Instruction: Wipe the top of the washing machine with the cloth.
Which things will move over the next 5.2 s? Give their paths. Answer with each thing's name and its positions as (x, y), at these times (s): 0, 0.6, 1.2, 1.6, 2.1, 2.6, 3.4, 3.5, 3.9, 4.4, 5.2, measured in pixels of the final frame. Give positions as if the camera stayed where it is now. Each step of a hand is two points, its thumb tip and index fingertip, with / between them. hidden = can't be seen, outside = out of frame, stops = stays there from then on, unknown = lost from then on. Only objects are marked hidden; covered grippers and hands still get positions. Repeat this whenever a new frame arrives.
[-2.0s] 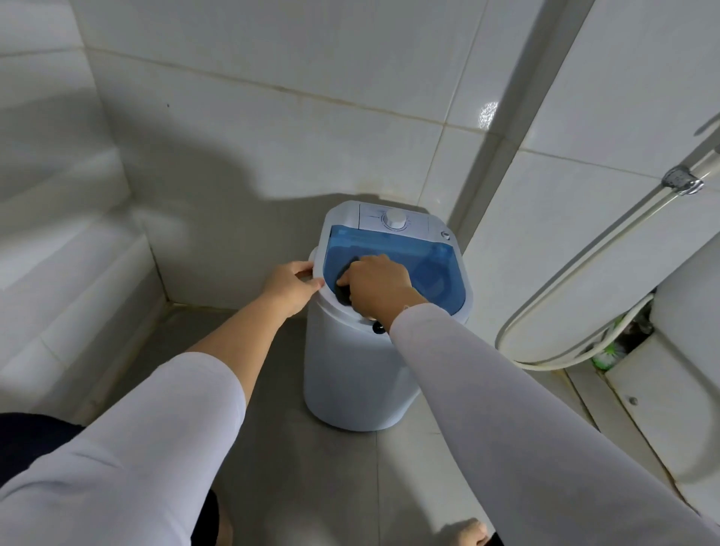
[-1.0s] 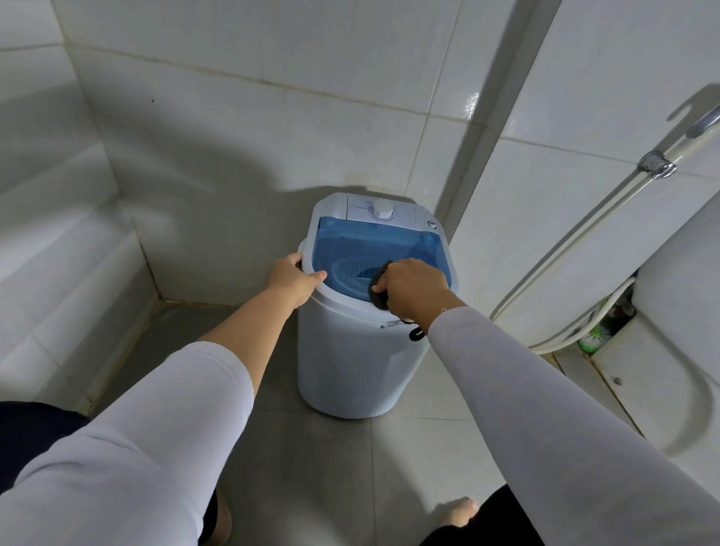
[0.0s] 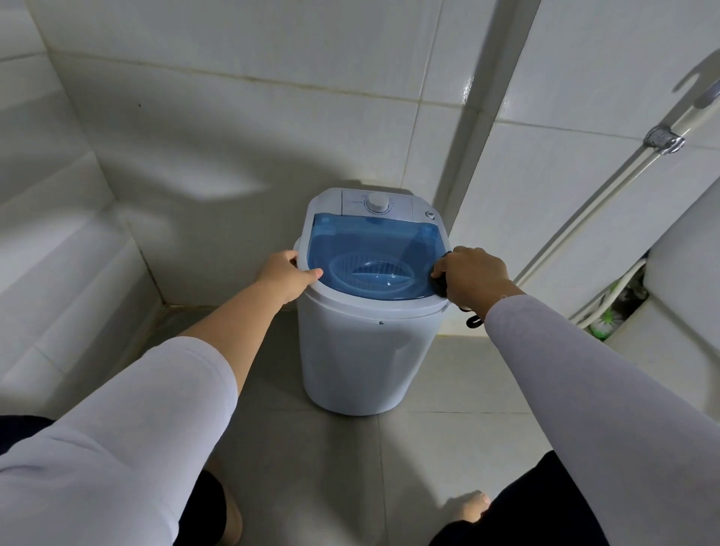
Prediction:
dark cloth: (441, 285) (399, 250) (399, 239) (403, 263) (395, 258) (388, 264) (398, 277) (398, 276) (395, 277) (387, 273) (384, 268)
left hand: (321, 269)/(297, 252) (328, 246)/(305, 236) (320, 248)/(301, 234) stops
right hand: (441, 279)/(437, 268) (410, 259)/(394, 240) (409, 246)/(389, 232) (398, 246)/(385, 261) (395, 275)/(389, 248) (390, 259)/(396, 248) (376, 264)/(377, 261) (374, 264)/(377, 262) (373, 263)/(372, 256) (370, 258)/(374, 250) (369, 255)/(359, 258)

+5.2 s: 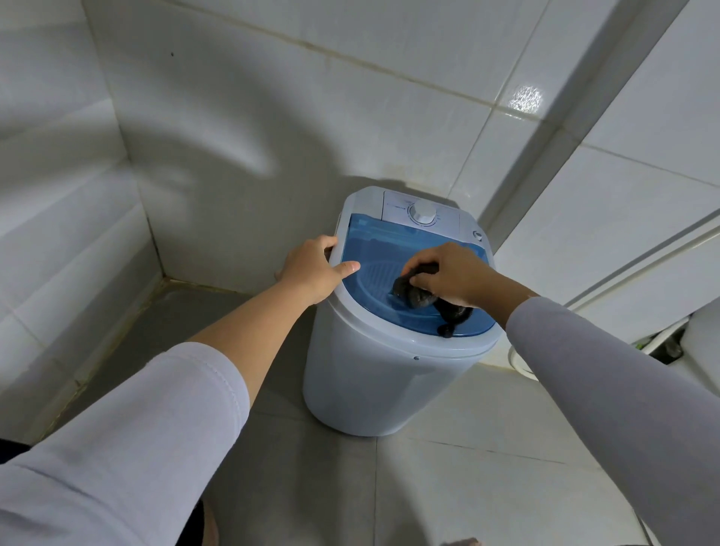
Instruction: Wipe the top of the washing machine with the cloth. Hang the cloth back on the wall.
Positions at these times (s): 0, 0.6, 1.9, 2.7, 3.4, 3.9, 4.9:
dark cloth: (428, 294) (448, 303) (479, 299) (483, 211) (384, 144) (306, 53) hidden
left hand: (357, 261)/(333, 237) (356, 260)/(333, 238) (375, 254)/(361, 238) (519, 152)/(498, 161) (377, 54)/(377, 65) outside unknown
right hand: (413, 275)/(400, 276) (436, 283)/(422, 281) (469, 265)/(461, 264) (549, 151)/(525, 174) (410, 93)/(411, 85) (329, 26)/(336, 1) unknown

